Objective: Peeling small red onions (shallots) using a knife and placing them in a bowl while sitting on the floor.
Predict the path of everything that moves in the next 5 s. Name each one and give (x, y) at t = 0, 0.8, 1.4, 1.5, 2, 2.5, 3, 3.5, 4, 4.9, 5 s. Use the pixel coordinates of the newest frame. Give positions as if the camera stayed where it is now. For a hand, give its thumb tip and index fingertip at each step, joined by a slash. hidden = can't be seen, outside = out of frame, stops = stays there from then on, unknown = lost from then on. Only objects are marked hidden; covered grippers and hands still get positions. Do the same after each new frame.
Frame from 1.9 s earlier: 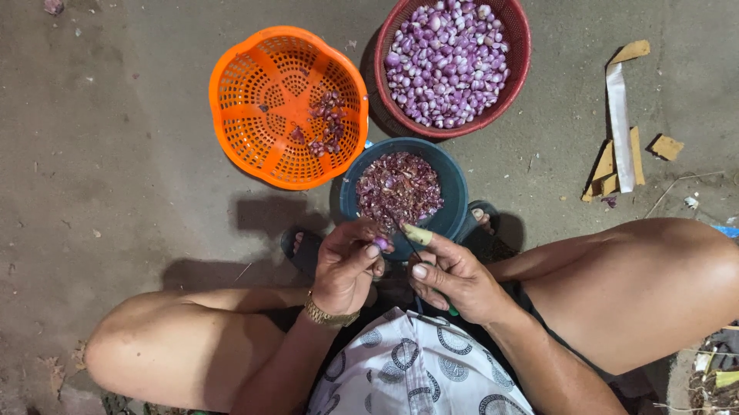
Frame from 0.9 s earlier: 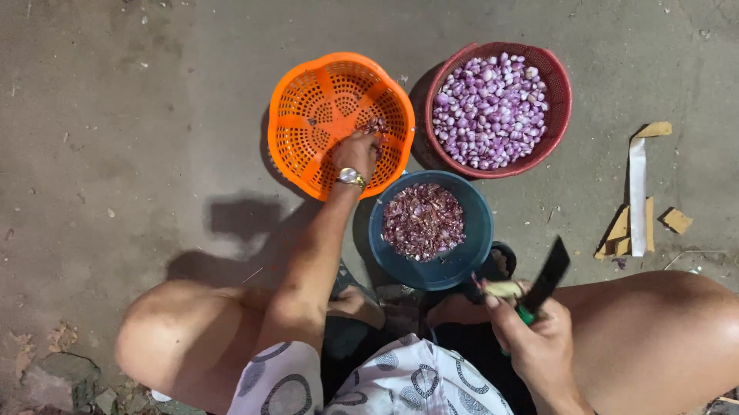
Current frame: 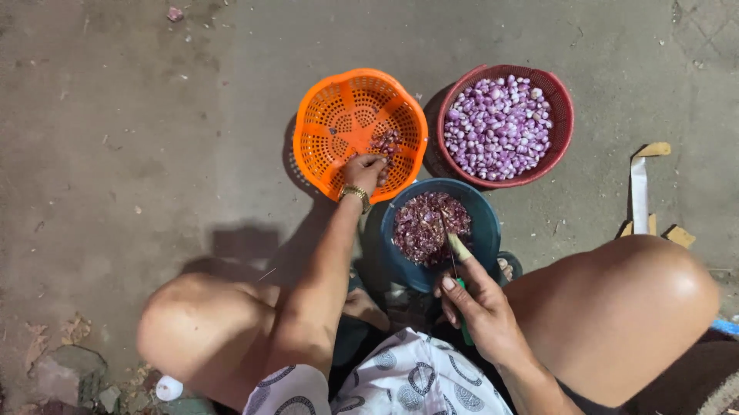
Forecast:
green-handled knife: (455, 272) (493, 327) (476, 339) (467, 339) (452, 324) (454, 311) (451, 306) (451, 311) (461, 300) (454, 306) (452, 310)
small purple shallot: hidden (430, 242) (438, 307) (436, 308) (428, 295) (433, 298) (422, 287) (432, 295) (424, 285) (430, 285) (431, 286)
left hand: (382, 163)/(385, 160) (429, 242)/(426, 225) (438, 324)/(434, 298) (437, 324)/(432, 300) (426, 310)/(424, 289) (433, 309)/(427, 295) (419, 294)/(415, 280) (436, 300)/(430, 290) (419, 292)/(422, 276) (427, 295)/(424, 281) (428, 297)/(422, 283)
right hand: (447, 284)/(452, 235) (495, 326)/(492, 271) (484, 347)/(453, 309) (477, 347)/(447, 305) (456, 342)/(438, 295) (457, 325)/(439, 290) (457, 329)/(441, 285) (453, 324)/(440, 287) (462, 314)/(454, 270) (456, 325)/(441, 281) (452, 330)/(437, 283)

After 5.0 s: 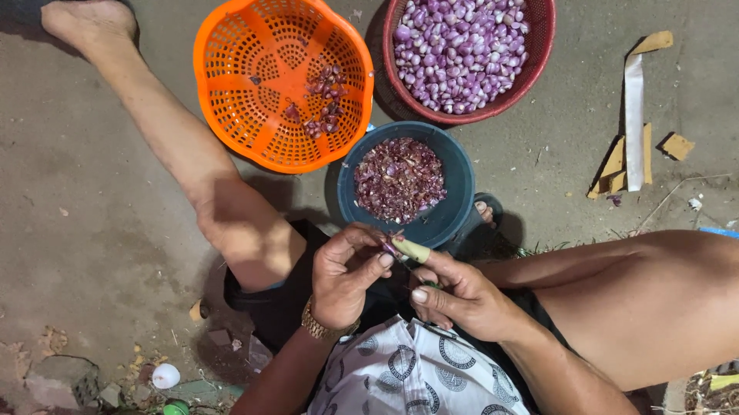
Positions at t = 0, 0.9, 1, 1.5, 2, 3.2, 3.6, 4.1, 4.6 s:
right hand: (417, 295)/(396, 242) (422, 285)/(403, 240) (423, 288)/(405, 239) (417, 293)/(397, 248) (427, 280)/(408, 235) (421, 293)/(400, 244) (424, 284)/(402, 245) (432, 271)/(417, 224) (423, 279)/(404, 238)

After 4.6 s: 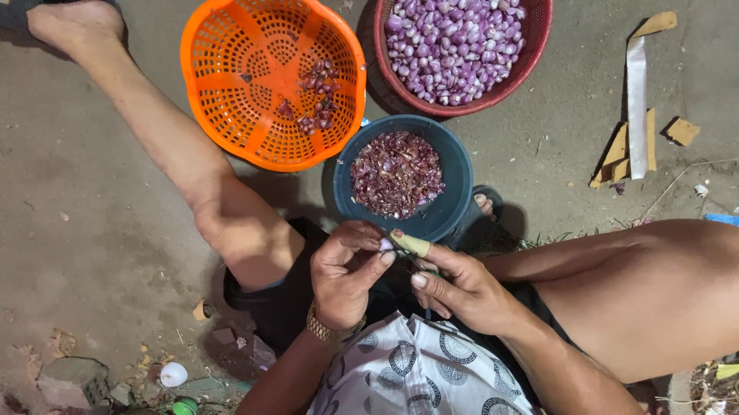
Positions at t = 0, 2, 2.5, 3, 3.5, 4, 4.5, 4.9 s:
green-handled knife: (413, 265) (425, 228) (427, 236) (415, 253) (415, 253) (402, 257) (424, 255) (433, 238)
small purple shallot: hidden hidden (348, 130) (384, 219) (384, 224) (376, 236) (382, 230) (379, 226)
left hand: (389, 254)/(375, 248) (329, 67)/(326, 64) (335, 126)/(345, 125) (379, 221)/(377, 202) (383, 231)/(379, 216) (380, 241)/(371, 229) (373, 232)/(378, 210) (375, 234)/(378, 211)
right hand: (419, 278)/(399, 236) (417, 225)/(410, 187) (420, 230)/(411, 188) (418, 253)/(401, 210) (421, 252)/(403, 216) (414, 272)/(395, 226) (425, 256)/(406, 216) (435, 239)/(423, 196)

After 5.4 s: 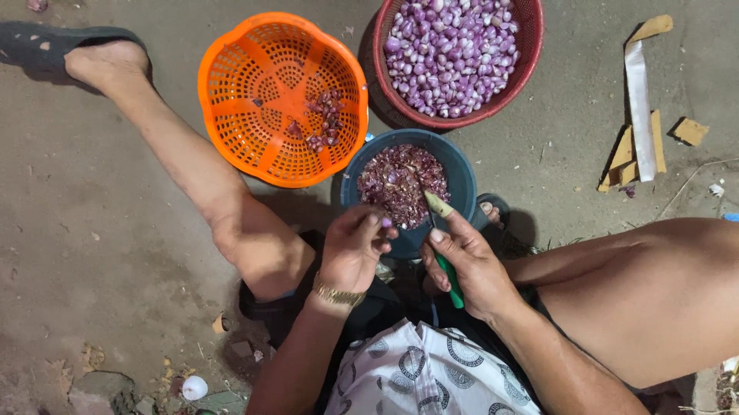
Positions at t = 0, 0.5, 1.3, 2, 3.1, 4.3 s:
green-handled knife: (439, 242) (471, 213) (445, 243) (414, 253) (403, 276) (407, 270)
small purple shallot: hidden hidden hidden (348, 168) (382, 264) (382, 254)
left hand: (375, 214)/(377, 214) (420, 133)/(423, 133) (318, 108)/(315, 106) (345, 165)/(342, 154) (384, 267)/(372, 255) (379, 258)/(372, 243)
right hand: (437, 231)/(431, 196) (473, 212)/(475, 179) (423, 248)/(417, 233) (408, 252)/(404, 203) (409, 288)/(388, 250) (415, 285)/(395, 245)

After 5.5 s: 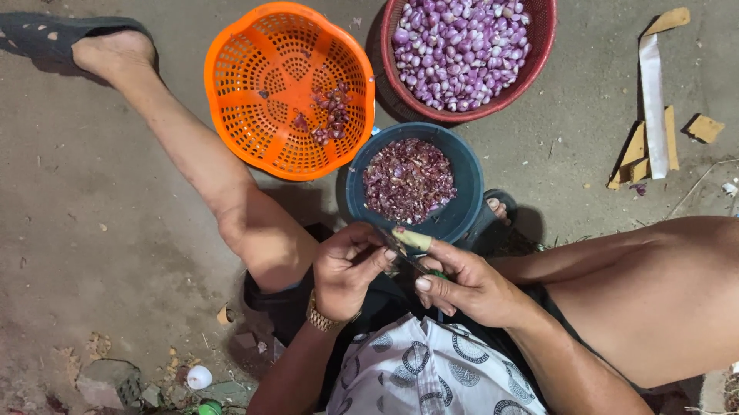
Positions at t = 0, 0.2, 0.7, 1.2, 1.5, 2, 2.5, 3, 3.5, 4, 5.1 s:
right hand: (423, 282)/(403, 235) (421, 282)/(401, 236) (427, 274)/(408, 240) (422, 286)/(402, 238) (420, 282)/(400, 237) (422, 274)/(403, 234) (426, 266)/(412, 225) (419, 278)/(401, 232) (423, 272)/(407, 228) (422, 280)/(404, 232) (426, 273)/(411, 231)

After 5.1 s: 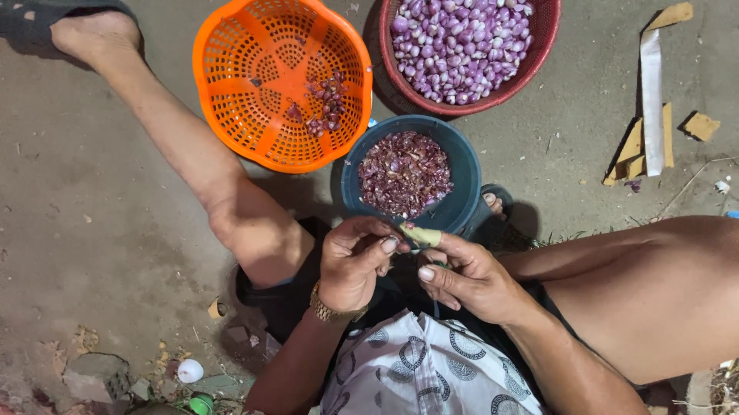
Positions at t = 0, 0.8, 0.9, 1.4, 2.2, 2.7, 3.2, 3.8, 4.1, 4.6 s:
green-handled knife: (420, 256) (418, 261) (418, 261) (431, 255) (427, 253) (443, 237) (439, 238) (419, 255) (407, 253) (420, 253)
left hand: (390, 243)/(383, 234) (391, 242)/(378, 239) (390, 241)/(378, 238) (387, 241)/(384, 235) (396, 235)/(384, 228) (460, 110)/(449, 111) (384, 150)/(393, 142) (379, 227)/(372, 211) (386, 238)/(371, 227) (392, 241)/(386, 226)
right hand: (425, 272)/(411, 228) (422, 278)/(404, 235) (423, 276)/(406, 233) (432, 264)/(418, 219) (428, 265)/(416, 216) (434, 220)/(431, 189) (429, 226)/(428, 189) (419, 259)/(402, 214) (414, 271)/(396, 224) (421, 256)/(406, 223)

